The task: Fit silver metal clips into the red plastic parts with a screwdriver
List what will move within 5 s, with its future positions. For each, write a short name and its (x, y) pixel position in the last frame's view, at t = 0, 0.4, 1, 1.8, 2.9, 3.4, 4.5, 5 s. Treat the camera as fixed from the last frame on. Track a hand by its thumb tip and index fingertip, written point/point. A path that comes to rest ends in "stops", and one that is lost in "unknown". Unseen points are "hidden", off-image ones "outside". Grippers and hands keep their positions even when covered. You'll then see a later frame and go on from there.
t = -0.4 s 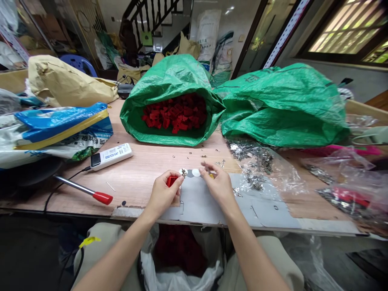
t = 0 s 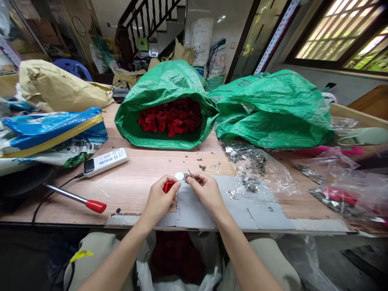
red plastic part: (169, 187) (168, 187) (166, 185) (177, 168) (179, 170) (178, 169) (180, 175) (181, 172)
small yellow-handled screwdriver: (193, 177) (188, 189) (192, 177) (218, 166) (214, 165) (202, 158) (206, 172) (207, 171)
left hand: (180, 181)/(178, 185) (180, 181)/(179, 183) (179, 182)/(174, 182) (185, 168)/(184, 163) (186, 168)/(186, 165) (185, 166)/(187, 163) (192, 172)/(189, 176) (185, 172)/(183, 165)
right hand: (187, 175)/(186, 179) (181, 185)/(177, 186) (183, 177)/(184, 180) (209, 164)/(206, 161) (208, 165)/(205, 162) (195, 160)/(195, 163) (195, 173)/(193, 171) (196, 172)/(195, 168)

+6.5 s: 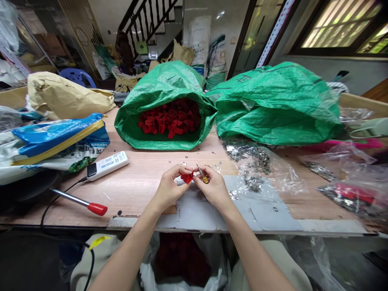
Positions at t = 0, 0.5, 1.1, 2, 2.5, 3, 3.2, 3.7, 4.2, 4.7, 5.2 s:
red plastic part: (187, 177) (176, 170) (177, 170) (186, 174) (188, 179) (188, 175) (188, 178) (187, 180) (191, 198) (187, 195) (187, 194)
small yellow-handled screwdriver: (203, 176) (206, 184) (200, 178) (205, 177) (203, 177) (206, 175) (202, 175) (201, 176) (240, 187) (238, 187) (205, 186)
left hand: (193, 180)/(191, 175) (181, 176)/(181, 165) (183, 176)/(182, 166) (191, 180)/(189, 170) (195, 184)/(194, 176) (193, 183)/(188, 174) (194, 183)/(191, 175) (190, 189)/(181, 176) (195, 204)/(194, 196) (193, 201)/(189, 192) (193, 200)/(186, 191)
right hand: (193, 176)/(192, 170) (200, 184)/(195, 184) (197, 182)/(197, 183) (196, 176)/(196, 175) (191, 178)/(195, 173) (193, 173)/(196, 181) (192, 173)/(196, 181) (192, 181)/(196, 186) (235, 190)/(234, 192) (229, 191)/(232, 194) (196, 187)/(199, 192)

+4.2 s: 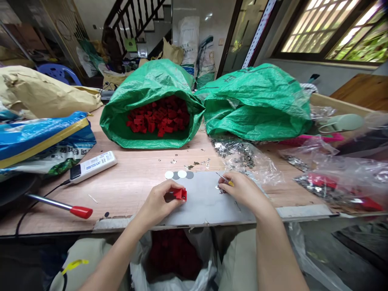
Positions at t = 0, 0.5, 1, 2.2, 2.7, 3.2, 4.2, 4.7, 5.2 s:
small yellow-handled screwdriver: (227, 180) (225, 181) (194, 181) (198, 183) (195, 184) (195, 186) (193, 193) stops
left hand: (184, 199)/(183, 191) (182, 196)/(178, 188) (182, 196)/(175, 188) (180, 196)/(179, 189) stops
right hand: (223, 184)/(221, 186) (217, 185)/(219, 188) (185, 183)/(189, 187) (189, 186)/(192, 190) (184, 189)/(187, 185) (193, 187)/(189, 186) (190, 193)/(188, 198) stops

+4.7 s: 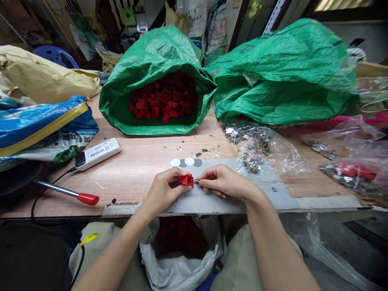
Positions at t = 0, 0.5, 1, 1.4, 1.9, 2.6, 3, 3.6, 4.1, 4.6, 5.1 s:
red plastic part: (187, 180) (187, 181) (186, 180) (187, 181) (186, 181) (187, 182) (187, 181) (168, 169) (171, 173) hidden hidden
small yellow-handled screwdriver: (201, 182) (202, 182) (201, 182) (201, 181) (201, 181) (200, 180) (202, 181) (187, 177) hidden hidden hidden
left hand: (191, 187)/(187, 179) (191, 185)/(189, 180) (191, 186)/(186, 180) (191, 186)/(188, 179) (191, 187)/(187, 181) (190, 186)/(189, 182) (191, 187)/(187, 182) (163, 160)/(173, 168) (167, 160)/(174, 172) (203, 244)/(200, 235) unknown
right hand: (198, 184)/(197, 187) (198, 183)/(198, 188) (196, 183)/(197, 187) (198, 183)/(197, 188) (198, 182)/(197, 186) (200, 182)/(195, 186) (197, 183)/(195, 187) (184, 177)/(176, 161) (183, 176)/(170, 166) (181, 137)/(185, 132) (160, 116)/(165, 117)

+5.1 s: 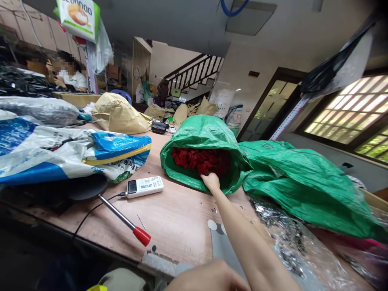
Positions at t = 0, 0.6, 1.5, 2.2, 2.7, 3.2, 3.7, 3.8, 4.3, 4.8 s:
red plastic part: hidden (215, 234) (213, 240) (212, 239) (213, 239) (213, 236) (222, 246) (227, 249) stops
small yellow-handled screwdriver: hidden (243, 249) (235, 227) (223, 209) (222, 207) (239, 235) (240, 243) (244, 247) (247, 250) (247, 251)
right hand: (200, 172)/(204, 175) (232, 245)/(229, 243) (224, 225)/(224, 229) (217, 211)/(218, 212) (216, 211)/(216, 209) (225, 234)/(226, 230) (227, 244)/(224, 236) (232, 248)/(226, 239) (234, 241)/(235, 254) (235, 242)/(234, 252)

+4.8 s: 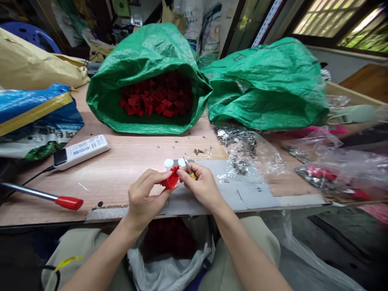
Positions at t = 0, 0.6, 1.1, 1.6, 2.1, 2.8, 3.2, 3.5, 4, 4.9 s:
small yellow-handled screwdriver: (191, 173) (207, 174) (229, 177) (193, 173) (191, 173) (192, 174) (194, 179) stops
left hand: (174, 183)/(173, 175) (178, 184)/(174, 174) (180, 185)/(179, 178) (181, 186)/(180, 177) (182, 185)/(179, 179) (180, 185)/(180, 178) (180, 183)/(180, 174) (180, 185)/(181, 175) (180, 185)/(184, 178) (181, 186)/(184, 177)
right hand: (177, 170)/(181, 177) (195, 175)/(196, 177) (224, 180)/(226, 184) (184, 173)/(187, 180) (183, 173)/(186, 178) (182, 174)/(187, 177) (191, 180)/(187, 182) (190, 182)/(185, 183) (191, 182)/(185, 184) (191, 181)/(187, 186)

